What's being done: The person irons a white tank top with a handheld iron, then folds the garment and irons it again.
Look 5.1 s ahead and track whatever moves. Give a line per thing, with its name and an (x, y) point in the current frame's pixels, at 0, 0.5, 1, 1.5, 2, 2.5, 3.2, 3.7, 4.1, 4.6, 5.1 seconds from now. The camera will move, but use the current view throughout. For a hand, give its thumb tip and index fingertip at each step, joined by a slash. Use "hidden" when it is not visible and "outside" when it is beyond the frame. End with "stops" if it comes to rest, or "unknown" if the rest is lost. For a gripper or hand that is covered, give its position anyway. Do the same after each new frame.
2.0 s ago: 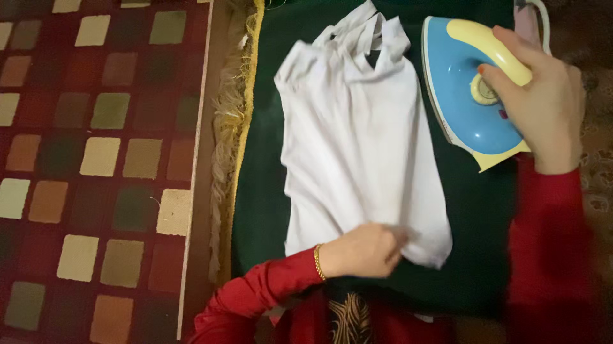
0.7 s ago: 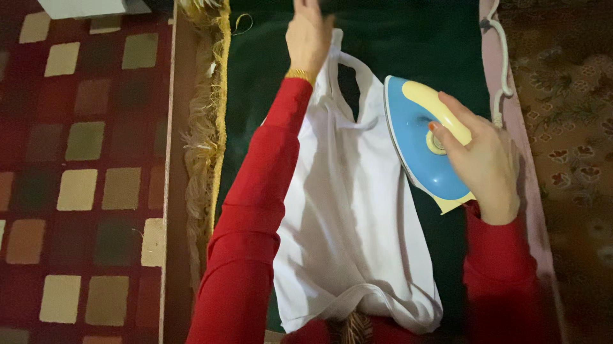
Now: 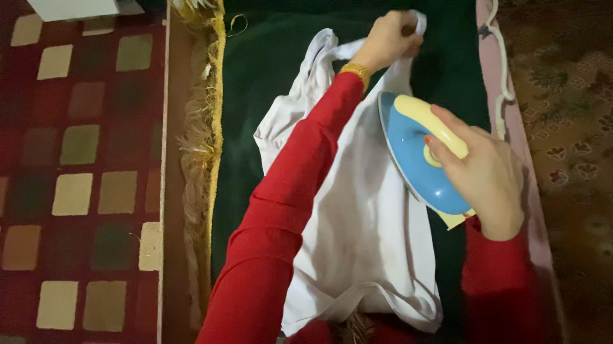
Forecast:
blue and yellow iron: (428, 153) (423, 155) (426, 157) (405, 139) (399, 134) (393, 133) (384, 169) (349, 153) (353, 168) (319, 140) (354, 173)
white tank top: (356, 196) (349, 198) (346, 195) (353, 194) (343, 198) stops
left hand: (419, 23)/(415, 15) (315, 69)/(306, 72) (297, 48)/(279, 31) (367, 87)/(362, 71) (313, 106)/(297, 98) (299, 121)/(288, 122) (275, 122)/(272, 131) (273, 125)/(267, 133) stops
right hand: (431, 139)/(437, 106) (425, 142)/(432, 110) (430, 145)/(434, 111) (411, 121)/(415, 92) (401, 112)/(406, 83) (397, 109)/(402, 80) (386, 162)/(374, 131) (346, 146)/(329, 114) (353, 163)/(336, 132) (312, 126)/(302, 94) (350, 167)/(336, 133)

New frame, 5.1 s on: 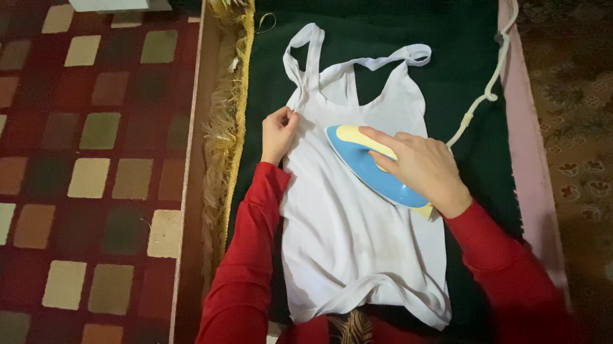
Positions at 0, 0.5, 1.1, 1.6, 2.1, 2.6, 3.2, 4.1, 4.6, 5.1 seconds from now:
blue and yellow iron: (378, 164) (345, 130) (377, 169) (346, 142) (364, 176) (339, 160) (355, 187) (366, 191) (349, 151) (370, 160)
white tank top: (358, 194) (360, 194) (361, 196) (361, 196) (360, 202) (359, 201) (358, 213) (356, 212) (356, 197) (357, 197)
left hand: (295, 114)/(292, 125) (295, 114)/(291, 125) (299, 116)/(295, 126) (290, 127)/(283, 134) (290, 129)/(283, 136) (286, 125)/(287, 126) (285, 124)/(285, 128) (285, 124)/(285, 129) (285, 122)/(280, 131) (282, 122)/(275, 131)
right hand: (375, 159)/(363, 125) (341, 115)/(335, 85) (378, 163)/(364, 131) (344, 133)/(329, 102) (364, 176)/(348, 146) (335, 155)/(320, 125) (351, 185)/(333, 159) (367, 190)/(343, 160) (349, 139)/(339, 109) (372, 148)/(364, 115)

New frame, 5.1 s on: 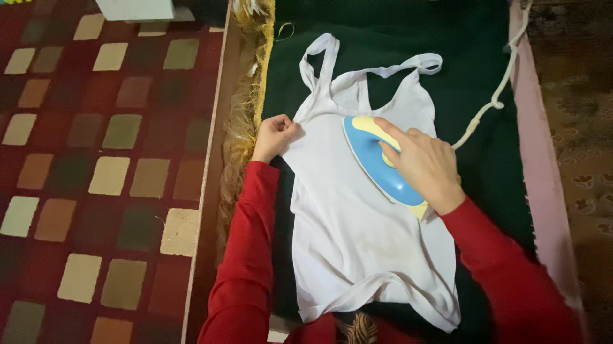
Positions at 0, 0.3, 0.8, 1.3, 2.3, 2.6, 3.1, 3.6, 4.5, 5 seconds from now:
blue and yellow iron: (382, 158) (360, 138) (388, 162) (393, 155) (427, 156) (428, 153) (426, 148) (430, 153) (431, 176) (424, 149)
right hand: (384, 146)/(378, 115) (361, 123)/(358, 96) (389, 151)/(387, 120) (392, 140)/(393, 110) (437, 137)/(448, 111) (436, 131)/(446, 105) (434, 126)/(442, 103) (438, 132)/(444, 106) (440, 160)/(448, 131) (432, 127)/(439, 103)

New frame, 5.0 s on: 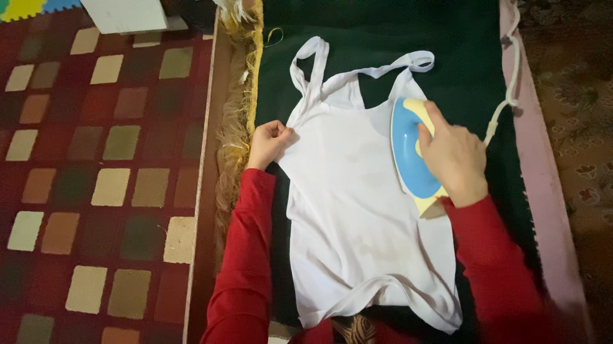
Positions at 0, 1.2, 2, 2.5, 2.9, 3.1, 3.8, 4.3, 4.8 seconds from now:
blue and yellow iron: (417, 150) (421, 154) (417, 158) (407, 132) (420, 171) (416, 160) (416, 174) (409, 134) (415, 179)
left hand: (291, 130)/(284, 139) (391, 98)/(393, 87) (302, 116)/(294, 113) (306, 123)/(300, 128) stops
right hand: (423, 128)/(429, 102) (424, 135)/(433, 108) (423, 139)/(431, 110) (411, 108)/(417, 83) (425, 152)/(431, 123) (421, 140)/(429, 110) (420, 156)/(427, 127) (412, 112)/(419, 85) (414, 165)/(417, 133)

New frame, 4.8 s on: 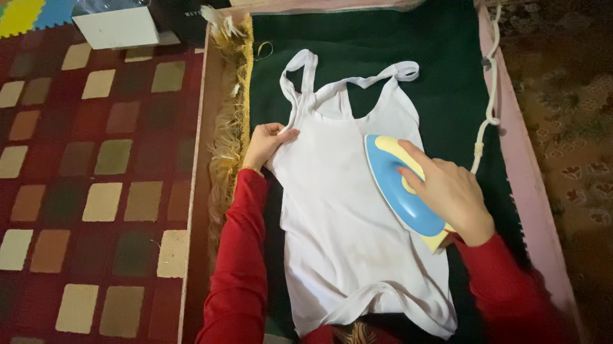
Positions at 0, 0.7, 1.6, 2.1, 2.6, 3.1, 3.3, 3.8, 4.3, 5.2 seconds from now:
blue and yellow iron: (404, 185) (380, 168) (340, 161) (357, 190) (330, 176) (348, 195) (326, 182) (366, 190) (403, 156) (411, 163)
white tank top: (360, 205) (359, 206) (357, 206) (356, 216) (358, 213) (355, 224) (356, 217) (356, 212) (358, 206) (358, 203)
right hand: (403, 172)/(404, 141) (371, 154)/(367, 129) (326, 153)/(323, 131) (350, 185)/(339, 159) (321, 171)/(306, 150) (340, 192)/(323, 168) (317, 179)/(303, 157) (357, 180)/(349, 149) (403, 135)/(409, 110) (412, 142)/(417, 116)

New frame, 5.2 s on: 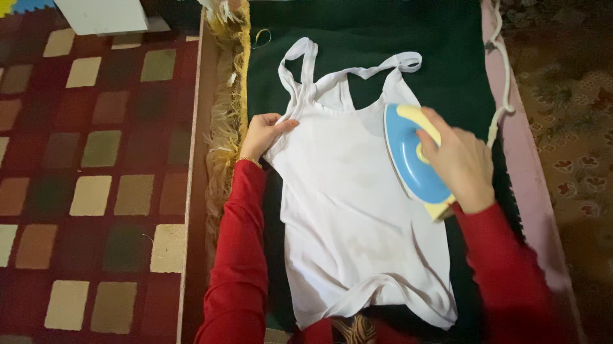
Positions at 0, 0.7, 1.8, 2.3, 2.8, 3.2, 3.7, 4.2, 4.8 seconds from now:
blue and yellow iron: (418, 156) (419, 159) (417, 172) (465, 130) (458, 152) (462, 146) (462, 149) (439, 160) (422, 155)
white tank top: (360, 196) (361, 196) (360, 197) (362, 196) (342, 222) (347, 221) (347, 221) (344, 218) (339, 218)
left hand: (295, 123)/(291, 128) (295, 122)/(291, 128) (298, 125)/(289, 125) (378, 241)/(380, 231) (357, 283)/(355, 275) (393, 96)/(400, 73) (390, 66)/(373, 70) (367, 86)/(340, 77) (330, 75)/(330, 76)
right hand: (420, 134)/(425, 107) (419, 139)/(425, 113) (415, 154)/(419, 123) (473, 110)/(485, 79) (461, 132)/(468, 104) (468, 126)/(477, 98) (466, 128)/(476, 101) (440, 139)/(440, 106) (425, 135)/(428, 108)

